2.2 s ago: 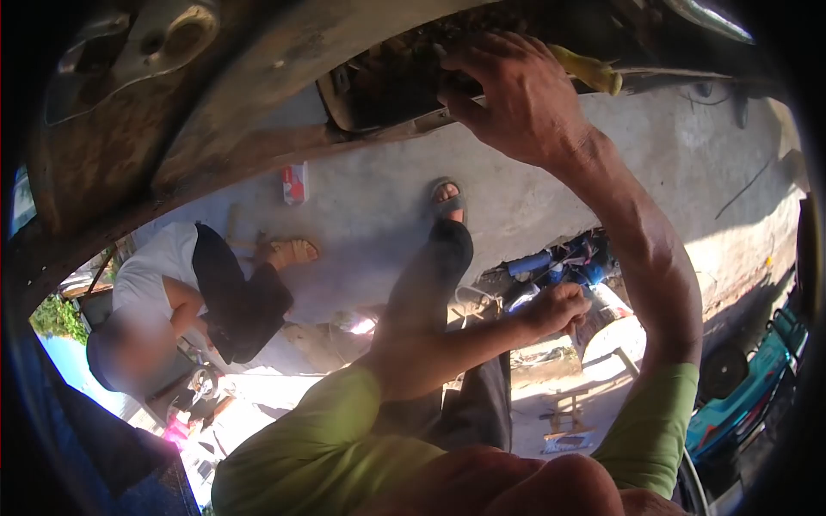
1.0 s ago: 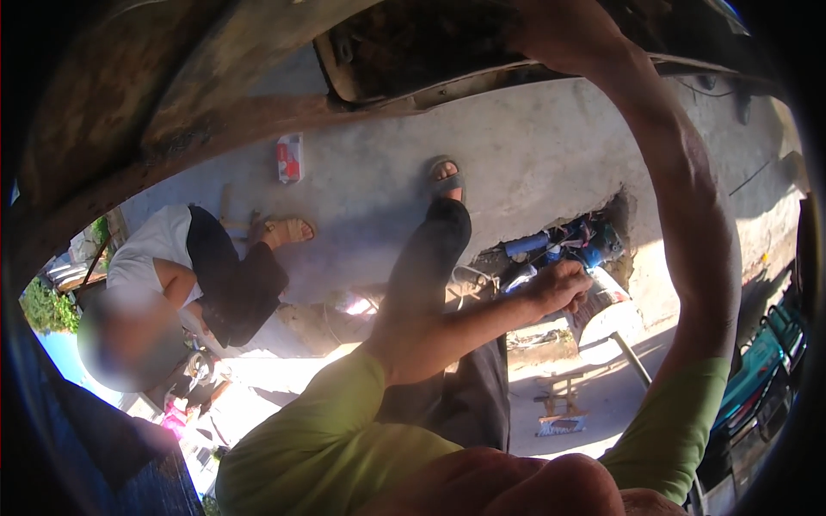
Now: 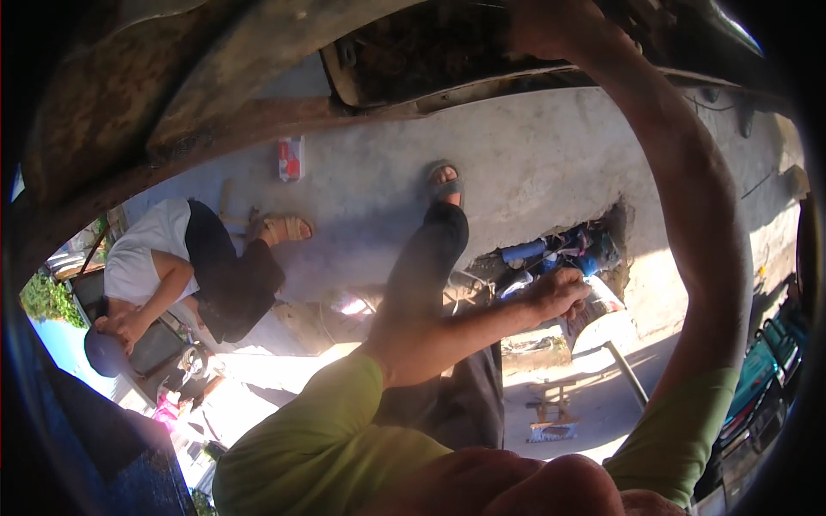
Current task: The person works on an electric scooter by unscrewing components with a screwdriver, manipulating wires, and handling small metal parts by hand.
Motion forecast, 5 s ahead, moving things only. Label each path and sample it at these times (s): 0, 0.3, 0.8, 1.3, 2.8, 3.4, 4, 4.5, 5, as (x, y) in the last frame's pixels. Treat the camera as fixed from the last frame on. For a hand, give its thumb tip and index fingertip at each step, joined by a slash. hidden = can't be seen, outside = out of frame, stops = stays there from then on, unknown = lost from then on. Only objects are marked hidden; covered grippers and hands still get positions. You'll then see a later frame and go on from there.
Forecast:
right hand: outside outside (463, 25)/outside outside outside outside outside stops

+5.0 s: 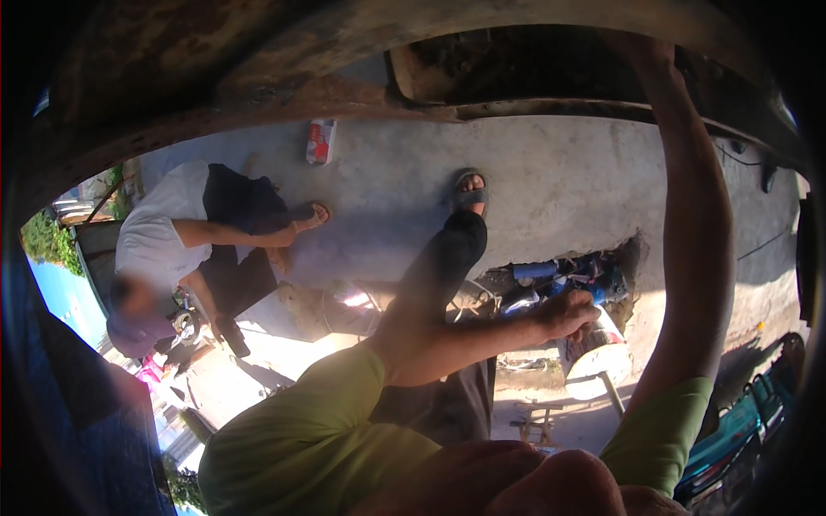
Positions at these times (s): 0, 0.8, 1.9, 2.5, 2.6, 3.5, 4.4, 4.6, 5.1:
yellow-handled screwdriver: hidden hidden hidden (627, 244) (605, 281) (598, 314) (593, 297) (593, 298) (581, 313)
left hand: (598, 313)/(589, 321) (593, 312)/(585, 323) (589, 295)/(580, 306) (589, 295)/(583, 304) (587, 289)/(580, 298) (596, 309)/(600, 303) (594, 288)/(591, 309) (593, 290)/(588, 309) (591, 294)/(588, 311)
right hand: outside outside (574, 38)/(578, 11) (615, 108)/(604, 112) (606, 204)/(592, 202) (624, 293)/(614, 279) (595, 141)/(628, 94) (561, 41)/(590, 10) (445, 12)/outside

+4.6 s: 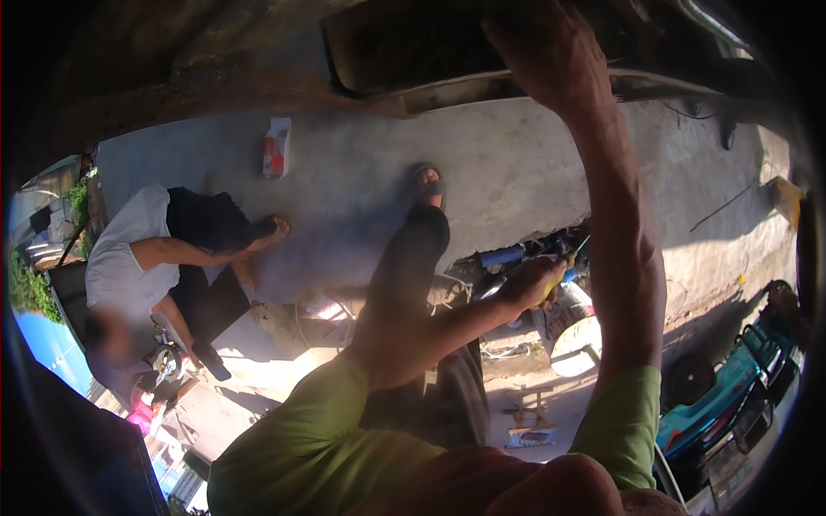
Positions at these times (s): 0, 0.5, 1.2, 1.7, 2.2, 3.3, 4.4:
yellow-handled screwdriver: (564, 268) (554, 285) (567, 271) (569, 266) (571, 261) (572, 260) (572, 267)
left hand: (562, 260)/(560, 280) (561, 265)/(561, 283) (569, 268)/(568, 283) (562, 279)/(560, 278) (568, 260)/(566, 280) (571, 258)/(568, 279) (570, 267)/(565, 285)
right hand: (499, 17)/outside (387, 3)/outside (470, 46)/(505, 2) (331, 75)/(349, 45) (522, 21)/(522, 3) outside (616, 108)/(607, 100)

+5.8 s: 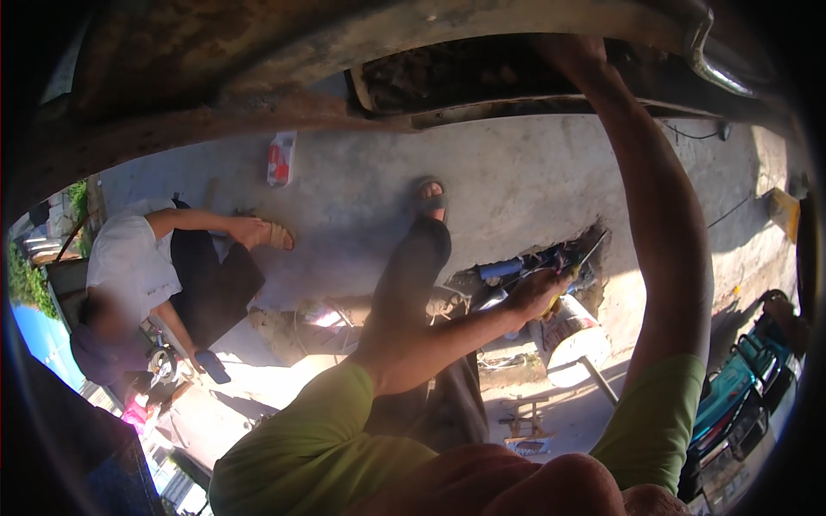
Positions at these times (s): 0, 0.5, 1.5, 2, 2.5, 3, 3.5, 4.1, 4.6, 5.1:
yellow-handled screwdriver: (570, 275) (568, 274) (572, 276) (571, 276) (557, 271) (522, 340) (477, 406) (403, 451) (385, 437) (384, 469)
left hand: (569, 276)/(565, 294) (567, 274)/(563, 293) (569, 280)/(566, 296) (570, 278)/(566, 296) (558, 271)/(556, 288) (531, 334)/(527, 337) (478, 412)/(479, 405) (412, 457)/(414, 449) (383, 447)/(386, 439) (384, 469)/(395, 470)
right hand: (525, 5)/outside (526, 6)/(528, 2) (569, 47)/(551, 38) (569, 23)/(549, 21) (617, 230)/(604, 214) (529, 420)/(527, 415) (530, 450)/(526, 448) (521, 459)/(517, 458) (513, 448)/(510, 448) (468, 428)/(474, 428)

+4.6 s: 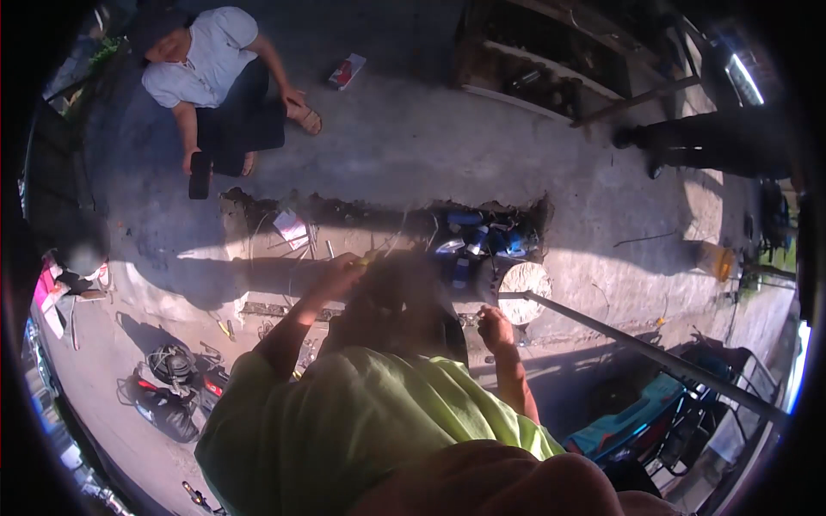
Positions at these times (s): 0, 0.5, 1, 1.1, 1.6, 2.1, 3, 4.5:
yellow-handled screwdriver: (368, 258) (318, 377) hidden hidden hidden hidden (305, 401) (280, 414)
left hand: (362, 268)/(364, 268) (320, 374)/(330, 380) (364, 397)/(374, 397) (357, 394)/(366, 394) (346, 403)/(360, 398) (328, 388)/(329, 387) (297, 401)/(301, 395) (280, 414)/(284, 413)
right hand: (485, 310)/(482, 312) (448, 265)/(453, 268) (343, 243)/(347, 245) (322, 248)/(325, 251) (221, 307)/(223, 307) (176, 350)/(174, 347) (190, 457)/(193, 456) (255, 431)/(255, 430)

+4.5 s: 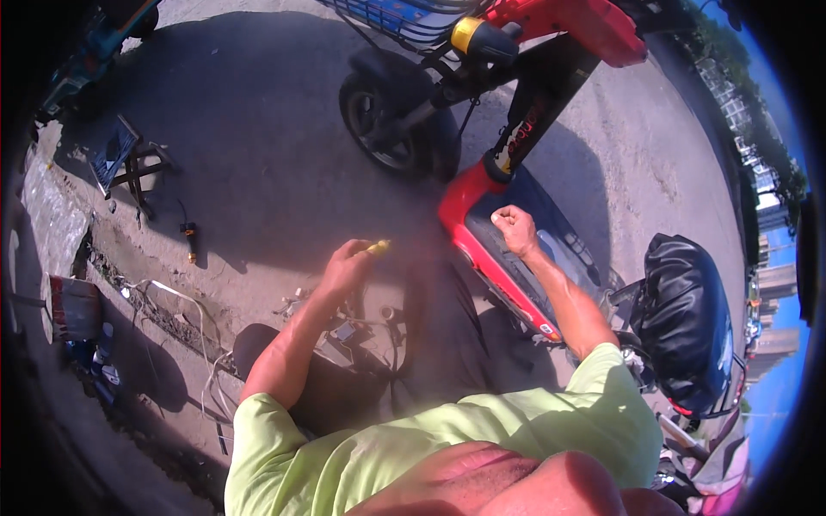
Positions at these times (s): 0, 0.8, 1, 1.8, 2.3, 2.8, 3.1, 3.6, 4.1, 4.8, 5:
yellow-handled screwdriver: (377, 248) (377, 254) (374, 258) (425, 245) (473, 234) stops
left hand: (370, 252)/(370, 246) (380, 257)/(371, 251) (384, 255)/(373, 261) (408, 233)/(409, 226) (471, 243)/(468, 233) (468, 243)/(464, 233) (468, 244)/(464, 234) (464, 247)/(460, 237) (469, 249)/(464, 238) stops
right hand: (493, 216)/(494, 217) (505, 212)/(505, 214) (505, 213)/(505, 216) (521, 200)/(513, 206) (515, 211)/(512, 207) (512, 214)/(509, 207) stops

